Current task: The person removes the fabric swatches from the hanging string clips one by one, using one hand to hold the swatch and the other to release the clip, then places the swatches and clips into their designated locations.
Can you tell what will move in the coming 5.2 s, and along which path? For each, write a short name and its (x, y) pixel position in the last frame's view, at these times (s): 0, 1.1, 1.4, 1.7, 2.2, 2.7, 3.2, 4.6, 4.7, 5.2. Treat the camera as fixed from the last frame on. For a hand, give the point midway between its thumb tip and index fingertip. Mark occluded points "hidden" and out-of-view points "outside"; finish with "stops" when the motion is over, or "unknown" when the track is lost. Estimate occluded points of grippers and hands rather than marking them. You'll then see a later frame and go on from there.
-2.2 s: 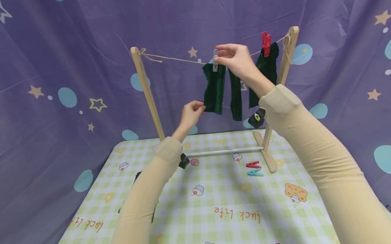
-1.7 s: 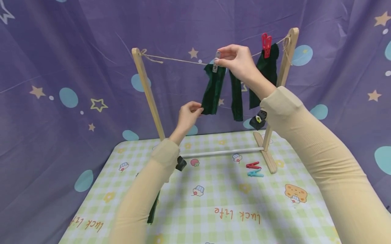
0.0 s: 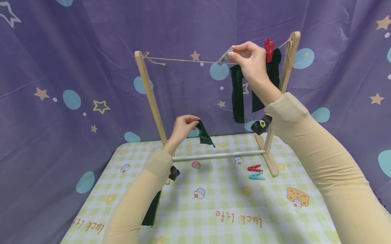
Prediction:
grey clothespin: (224, 57) (224, 80) (229, 101) (235, 120) (244, 140) (250, 160) (254, 171) (256, 180) (256, 180) (257, 183)
dark green rectangular fabric swatch: (205, 135) (192, 149) (190, 153) (186, 156) (182, 160) (179, 169) (178, 177) (175, 194) (174, 194) (172, 198)
left hand: (195, 120) (186, 135) (184, 139) (180, 143) (175, 147) (171, 157) (169, 172) (161, 198) (161, 199) (156, 204)
right hand: (225, 51) (226, 75) (231, 97) (236, 116) (244, 137) (250, 156) (254, 167) (259, 178) (259, 179) (258, 182)

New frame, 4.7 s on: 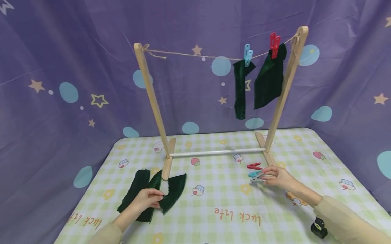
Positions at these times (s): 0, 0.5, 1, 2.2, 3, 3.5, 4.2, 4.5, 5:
dark green rectangular fabric swatch: (173, 192) (171, 196) (170, 198) (172, 200) stops
left hand: (160, 197) (155, 201) (152, 203) (155, 188) (173, 161) (189, 140) (209, 119) (218, 110) (227, 103)
right hand: (260, 177) (258, 180) (261, 182) (259, 165) (258, 137) (257, 119) (255, 93) (254, 78) (252, 57)

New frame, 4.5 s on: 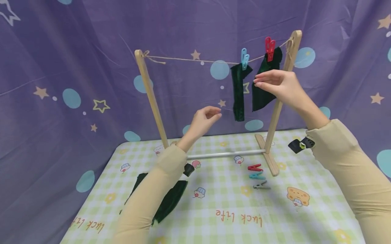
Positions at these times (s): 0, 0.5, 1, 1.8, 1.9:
left hand: (217, 113) (226, 105) (228, 101) (232, 102) (232, 103)
right hand: (251, 81) (248, 60) (246, 54) (240, 52) (240, 53)

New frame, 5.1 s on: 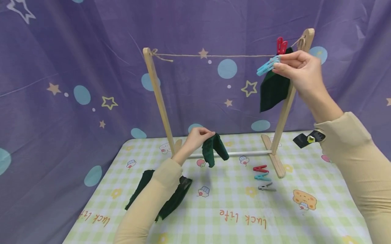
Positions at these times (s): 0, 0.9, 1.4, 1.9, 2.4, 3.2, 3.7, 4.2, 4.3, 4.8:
light blue clothespin: (268, 66) (264, 119) (266, 145) (267, 160) (267, 171) (266, 183) (267, 188) (266, 190) stops
narrow dark green fabric swatch: (213, 147) (205, 158) (201, 168) (197, 177) (195, 183) (191, 189) (192, 191) (192, 193) stops
left hand: (210, 135) (201, 146) (198, 157) (194, 167) (189, 175) (182, 188) (181, 194) (179, 198) stops
right hand: (273, 62) (265, 114) (267, 142) (268, 157) (267, 167) (267, 180) (268, 187) (268, 189) (268, 190) (268, 194)

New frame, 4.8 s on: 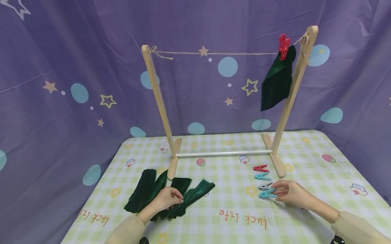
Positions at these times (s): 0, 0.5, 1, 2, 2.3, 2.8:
left hand: (180, 200) (181, 190) (193, 167) (228, 122) (237, 114) (247, 105)
right hand: (269, 194) (271, 188) (280, 156) (291, 80) (294, 66) (293, 50)

